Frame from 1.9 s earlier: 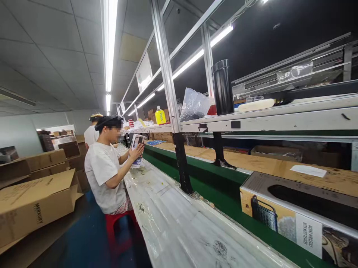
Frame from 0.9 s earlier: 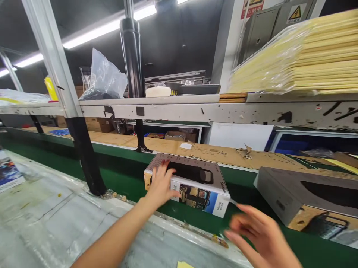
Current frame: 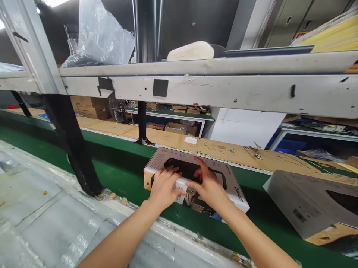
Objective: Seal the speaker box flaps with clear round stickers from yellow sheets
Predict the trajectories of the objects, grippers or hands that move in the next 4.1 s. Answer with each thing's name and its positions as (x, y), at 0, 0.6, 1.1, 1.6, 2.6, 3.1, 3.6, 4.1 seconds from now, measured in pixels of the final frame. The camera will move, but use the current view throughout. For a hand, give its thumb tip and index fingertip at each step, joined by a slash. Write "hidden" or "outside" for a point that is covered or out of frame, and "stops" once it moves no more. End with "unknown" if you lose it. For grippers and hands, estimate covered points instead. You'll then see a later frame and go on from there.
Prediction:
printed speaker box: (195, 182) (195, 187) (189, 187) (190, 189) (174, 178) stops
left hand: (185, 193)/(184, 175) (158, 168)/(159, 163) (154, 166)/(159, 159) (151, 167)/(155, 162) outside outside outside outside
right hand: (191, 183)/(194, 159) (165, 155)/(168, 156) (151, 157)/(152, 151) (159, 157)/(149, 157) unknown

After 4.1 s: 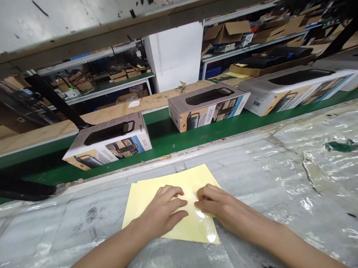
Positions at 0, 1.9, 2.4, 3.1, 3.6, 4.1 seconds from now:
yellow sticker sheet: (172, 205) (179, 194) (180, 202) (178, 205) stops
left hand: (186, 212)/(186, 207) (187, 219)/(192, 209) (188, 215)/(192, 209) stops

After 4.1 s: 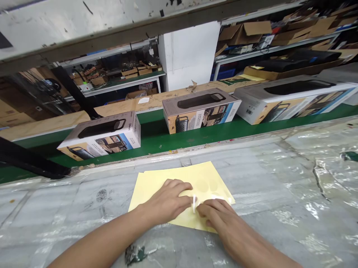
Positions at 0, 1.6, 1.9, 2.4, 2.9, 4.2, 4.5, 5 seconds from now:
printed speaker box: (102, 136) (115, 138) (121, 138) (117, 137) (115, 139) (110, 140) stops
left hand: (191, 205)/(194, 201) (103, 122)/(103, 124) (109, 119)/(113, 123) (107, 120)/(111, 124) (105, 121)/(109, 125) (100, 122)/(103, 126) (99, 122)/(102, 126) (96, 122)/(101, 126)

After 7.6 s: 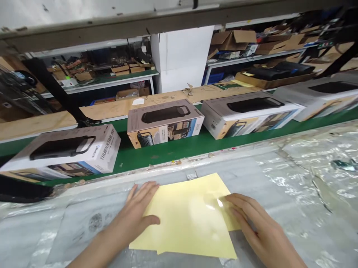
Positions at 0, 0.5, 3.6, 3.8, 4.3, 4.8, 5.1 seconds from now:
printed speaker box: (165, 123) (165, 123) (165, 123) (151, 127) (150, 128) (147, 128) (146, 127)
yellow sticker sheet: (218, 197) (222, 204) stops
left hand: (158, 217)/(162, 188) (196, 228)/(197, 210) (154, 153)/(155, 141) (143, 140)/(140, 127) (140, 138)/(139, 129) (135, 138)/(137, 130) (134, 139)/(136, 130)
right hand: (235, 210)/(224, 202) (215, 197)/(208, 203) (173, 143)/(173, 129) (152, 130)/(149, 122) (149, 131)/(139, 123) (144, 129)/(138, 124) (143, 129)/(139, 126)

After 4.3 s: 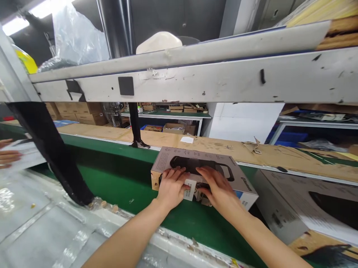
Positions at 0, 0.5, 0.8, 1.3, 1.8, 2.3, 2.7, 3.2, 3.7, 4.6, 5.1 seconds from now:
printed speaker box: (202, 177) (200, 177) (200, 176) (196, 176) (194, 177) (190, 178) (192, 177) (183, 175) (170, 168) (167, 168) (167, 168)
left hand: (187, 184)/(190, 174) (182, 182)/(188, 174) (181, 182)/(186, 173) (176, 181)/(183, 172) (164, 163)/(164, 161) (149, 163)/(152, 156) (146, 162)/(149, 156) (144, 161)/(144, 154) (150, 153)/(148, 145) unknown
right hand: (203, 184)/(195, 170) (200, 180)/(195, 171) (198, 179)/(195, 174) (185, 178)/(186, 161) (189, 159)/(192, 151) (148, 150)/(150, 145) (148, 151)/(146, 145) (145, 157)/(142, 160) outside outside outside

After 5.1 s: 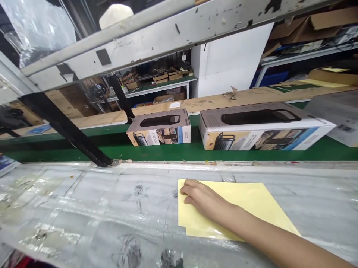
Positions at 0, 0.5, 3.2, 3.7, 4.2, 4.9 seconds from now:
printed speaker box: (160, 128) (160, 128) (160, 128) (155, 140) (157, 146) (155, 145)

